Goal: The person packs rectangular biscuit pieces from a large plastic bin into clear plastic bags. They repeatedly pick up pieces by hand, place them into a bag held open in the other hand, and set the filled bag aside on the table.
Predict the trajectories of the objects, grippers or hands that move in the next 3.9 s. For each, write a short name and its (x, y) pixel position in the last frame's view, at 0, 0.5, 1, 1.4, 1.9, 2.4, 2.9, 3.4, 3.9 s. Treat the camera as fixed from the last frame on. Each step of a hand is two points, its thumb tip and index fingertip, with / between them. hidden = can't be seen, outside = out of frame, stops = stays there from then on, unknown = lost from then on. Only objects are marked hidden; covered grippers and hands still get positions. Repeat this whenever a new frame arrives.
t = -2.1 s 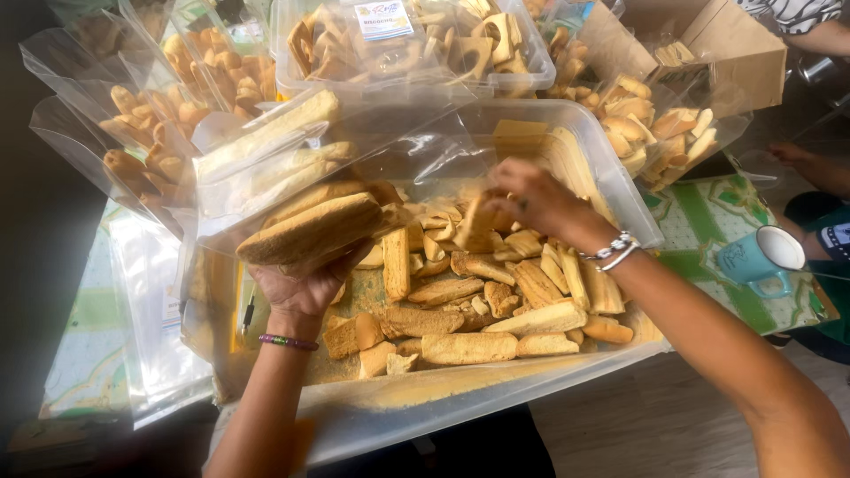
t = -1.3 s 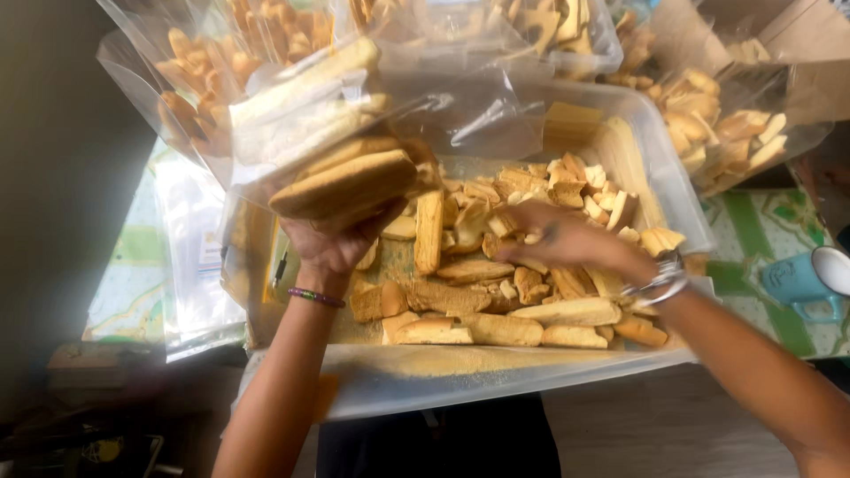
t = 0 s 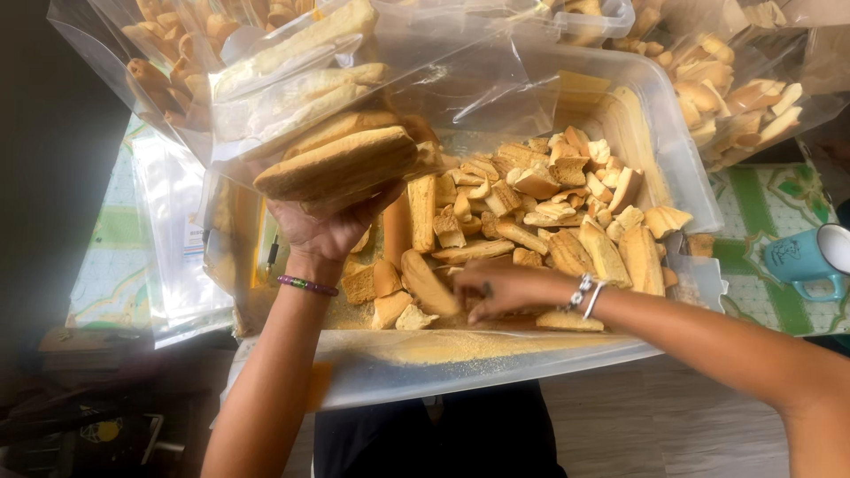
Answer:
clear plastic bag filled with biscuits: (325, 122) (325, 119) (318, 112) (367, 139) (396, 145) (363, 37) outside (64, 118) (69, 157)
rectangular golden biscuit piece: (502, 320) (441, 278) (607, 77) (374, 121) hidden hidden hidden hidden hidden
left hand: (253, 170)/(347, 131) (253, 170)/(338, 131) (244, 160)/(334, 125) (296, 151)/(380, 147) (287, 144)/(367, 126) (271, 117)/(336, 80) (244, 67)/outside (151, 194)/outside (194, 153)/(81, 81)
right hand: (469, 328)/(472, 310) (459, 284)/(462, 260) (647, 80)/(649, 48) (482, 80)/(443, 58) (435, 59)/(378, 43) (390, 140)/(399, 118) (293, 86)/(273, 3) (129, 154)/(44, 15) (243, 77)/(212, 31)

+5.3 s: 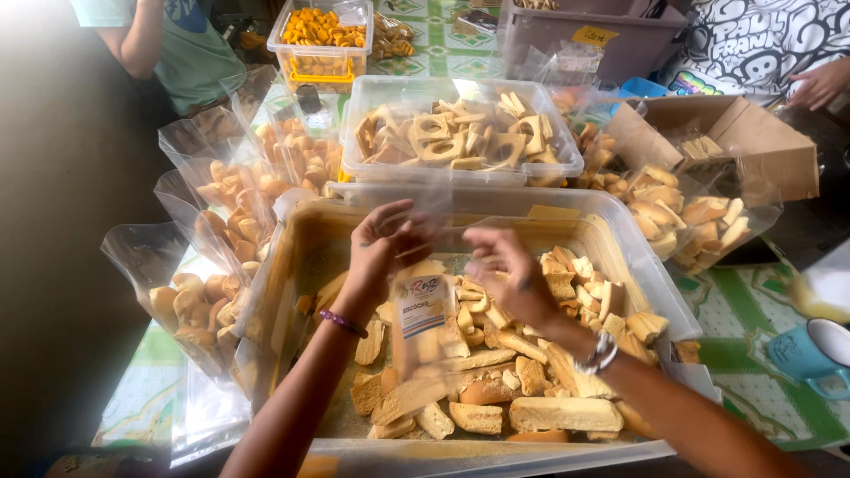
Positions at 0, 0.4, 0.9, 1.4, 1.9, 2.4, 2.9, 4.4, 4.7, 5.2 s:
clear plastic bag with white label: (425, 299) (450, 304) (440, 314) (458, 290) (479, 274) (463, 291) (455, 253) (524, 277) (519, 276) (478, 277)
left hand: (409, 225)/(410, 203) (461, 252)/(468, 246) (462, 273)/(443, 281) (452, 286)/(434, 295) (484, 302)/(468, 249) (474, 311)/(460, 263) (402, 258)/(406, 260) (430, 254)/(427, 243) (430, 269)/(434, 260) (371, 246)/(370, 216)
right hand: (468, 267)/(466, 241) (502, 257)/(500, 241) (487, 273)/(483, 262) (481, 293)/(485, 279) (488, 288)/(465, 284) (467, 352)/(466, 347) (516, 327)/(508, 293) (454, 304)/(489, 226) (447, 314)/(473, 239) (444, 299)/(465, 219)

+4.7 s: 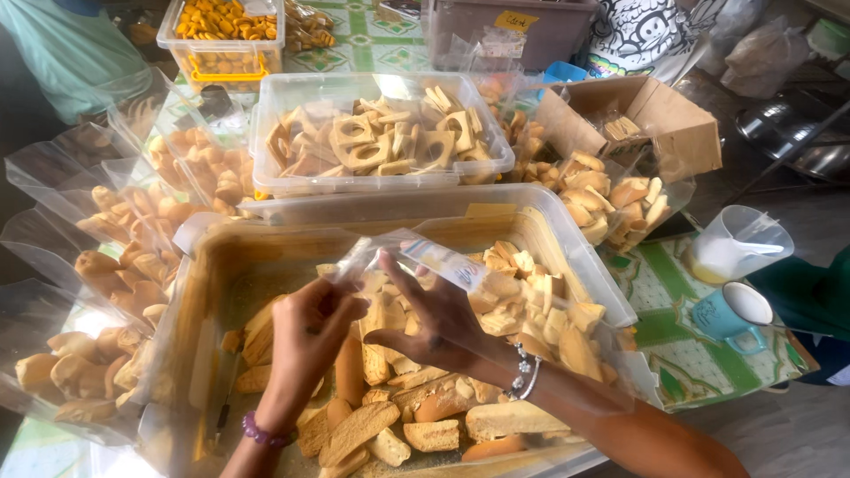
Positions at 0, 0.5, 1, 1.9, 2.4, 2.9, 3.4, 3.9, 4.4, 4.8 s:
clear plastic bag with white label: (445, 292) (400, 303) (417, 316) (383, 283) (407, 301) (415, 299) (283, 255) (308, 242) (333, 249) (336, 248)
left hand: (350, 297)/(355, 284) (274, 284)/(270, 248) (349, 288)/(323, 246) (320, 293)/(324, 270) (328, 303)/(315, 252) (297, 337)/(333, 227) (153, 279)/(184, 225) (151, 275)/(181, 244) (180, 270)/(233, 237) (184, 269)/(247, 235)
right hand: (373, 347)/(389, 262) (366, 333)/(379, 240) (361, 359)/(372, 261) (374, 317)/(360, 247) (350, 364)/(373, 247) (346, 303)/(360, 272) (385, 293)/(351, 283) (497, 386)/(487, 344) (519, 430)/(510, 385) (502, 399)/(494, 364)

